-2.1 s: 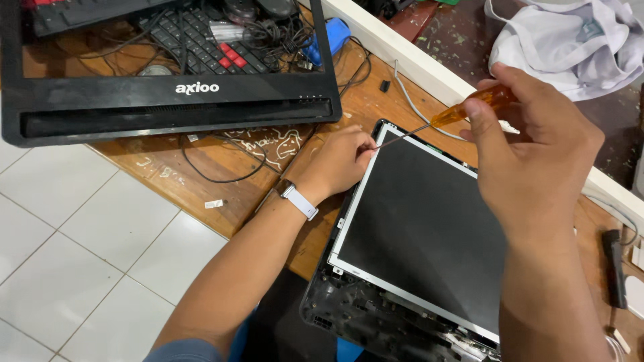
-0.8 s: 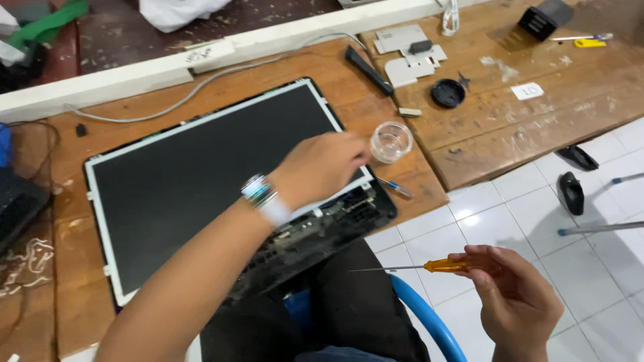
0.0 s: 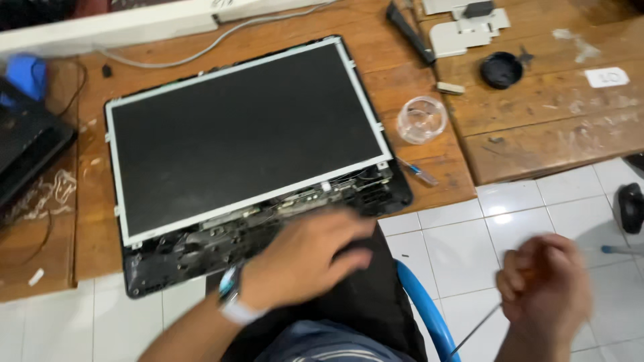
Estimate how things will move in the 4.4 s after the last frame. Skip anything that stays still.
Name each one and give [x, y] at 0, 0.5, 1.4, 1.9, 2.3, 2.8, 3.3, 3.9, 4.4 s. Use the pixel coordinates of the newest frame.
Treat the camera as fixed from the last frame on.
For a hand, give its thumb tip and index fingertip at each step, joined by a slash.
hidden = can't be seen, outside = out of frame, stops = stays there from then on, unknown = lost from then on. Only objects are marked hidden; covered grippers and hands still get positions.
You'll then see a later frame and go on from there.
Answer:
orange-handled screwdriver: [506, 300] [414, 273] [370, 270] [313, 335] [374, 270] [364, 273] [354, 276] [373, 298] [395, 324]
LCD panel in black casing: [252, 161] [257, 157] [225, 152] [221, 180] [198, 188] [182, 189] [188, 187] [205, 188] [210, 199]
left hand: [366, 254]/[372, 227] [244, 293]/[247, 282] [250, 252]/[276, 265] [230, 287]/[222, 266] [127, 304]/[114, 288] [74, 343]/[79, 320] [100, 326]/[85, 308] [37, 258]/[33, 237] [65, 294]/[17, 285]
right hand: [545, 256]/[537, 242] [402, 211]/[404, 174] [355, 276]/[345, 242] [297, 349]/[273, 316] [354, 276]/[343, 255] [329, 224]/[321, 216] [319, 235]/[316, 238] [324, 328]/[301, 297] [457, 319]/[426, 302]

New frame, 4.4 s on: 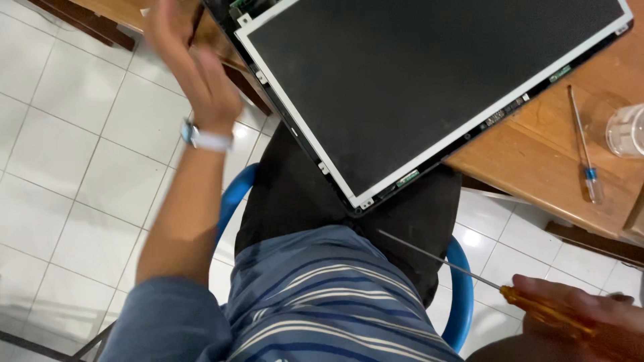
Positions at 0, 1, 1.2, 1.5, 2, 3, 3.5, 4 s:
orange-handled screwdriver: [513, 296] [615, 295] [630, 295] outside outside outside outside outside
LCD panel in black casing: [408, 55] [447, 23] [471, 20] outside outside stops
left hand: [206, 53]/[169, 3] [402, 164]/[425, 151] [427, 166]/[450, 154] [468, 156]/[483, 145] [479, 152]/[493, 145] stops

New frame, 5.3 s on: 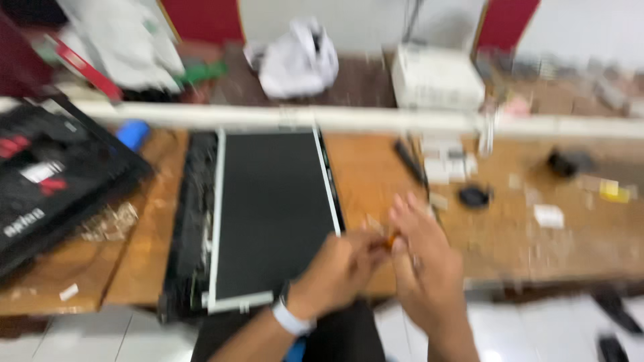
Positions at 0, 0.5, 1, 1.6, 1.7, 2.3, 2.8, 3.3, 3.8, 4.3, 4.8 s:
orange-handled screwdriver: [390, 241] [376, 252] [367, 258] [393, 253] [397, 256] [397, 258] [389, 258] [393, 259] [389, 251] [380, 245] [389, 254]
right hand: [398, 240]/[394, 214] [380, 232]/[385, 214] [348, 251]/[352, 231] [380, 252]/[403, 222] [394, 259]/[403, 220] [389, 246]/[408, 238] [391, 261]/[414, 220] [382, 253]/[395, 237] [381, 253]/[388, 238] [380, 253]/[393, 224] [380, 246]/[390, 222]

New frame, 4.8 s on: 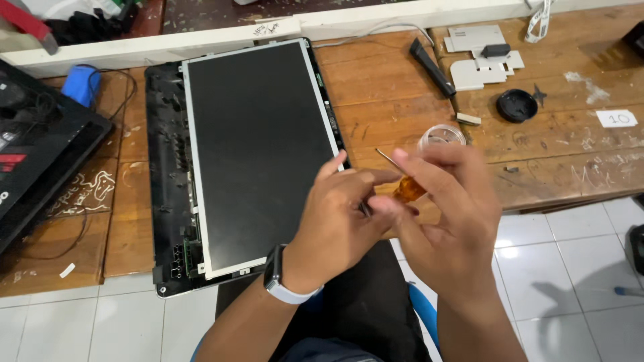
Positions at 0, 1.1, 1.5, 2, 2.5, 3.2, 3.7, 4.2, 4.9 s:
orange-handled screwdriver: [402, 194] [560, 219] [612, 234] [541, 253] [380, 228] hidden hidden [414, 183] [391, 162]
LCD panel in black casing: [249, 159] [249, 159] [249, 159] [249, 159] [254, 166] [205, 182] [200, 180] [186, 173] [186, 173]
left hand: [399, 207]/[400, 179] [416, 176]/[416, 186] [432, 131]/[428, 143] [367, 314]/[356, 318] unknown
right hand: [389, 186]/[403, 151] [636, 242]/outside outside [562, 241]/[578, 218] [370, 220]/[370, 213] [259, 336]/[249, 320] [371, 285]/[356, 247] [448, 176]/[459, 167] [423, 148]/[441, 120]

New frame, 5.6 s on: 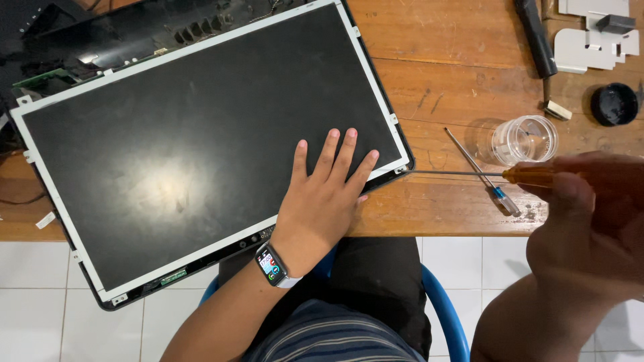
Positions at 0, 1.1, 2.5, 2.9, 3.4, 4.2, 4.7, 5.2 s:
orange-handled screwdriver: [515, 175] [506, 128] [511, 179] [506, 177] [514, 169] [527, 156] [516, 161] [525, 152]
left hand: [363, 195]/[374, 153] [477, 155]/[481, 156] [472, 183]/[470, 162] [456, 175]/[453, 182] [460, 182]/[464, 161] [506, 175]/[531, 129] [504, 173]/[538, 128] [519, 162]/[515, 152]
right hand: [573, 165]/[569, 166] [526, 147]/[589, 70] [497, 176]/[543, 140] [532, 172]/[595, 100] [550, 165]/[600, 132] [581, 154]/[599, 92] [535, 131]/[639, 93] [544, 149]/outside

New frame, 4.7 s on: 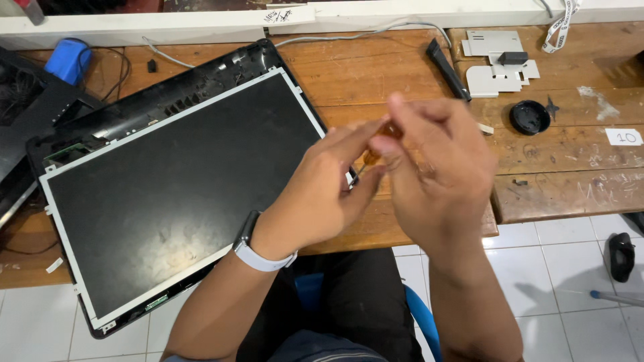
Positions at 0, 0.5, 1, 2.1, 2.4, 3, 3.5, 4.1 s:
orange-handled screwdriver: [374, 153] [377, 146] [393, 161] [391, 149] [402, 147] [420, 153] [444, 180] [436, 285]
left hand: [381, 165]/[392, 131] [390, 157]/[384, 150] [375, 173]/[360, 185] [343, 191]/[346, 178] [335, 191]/[334, 195] [328, 192]/[327, 201] [333, 187]/[331, 194] [444, 157]/[441, 161]
right hand: [378, 131]/[397, 97] [385, 141]/[423, 72] [357, 151]/[404, 73] [363, 149]/[388, 112] [386, 145]/[403, 113] [408, 152]/[422, 126] [442, 184]/[450, 156] [467, 284]/[464, 274]

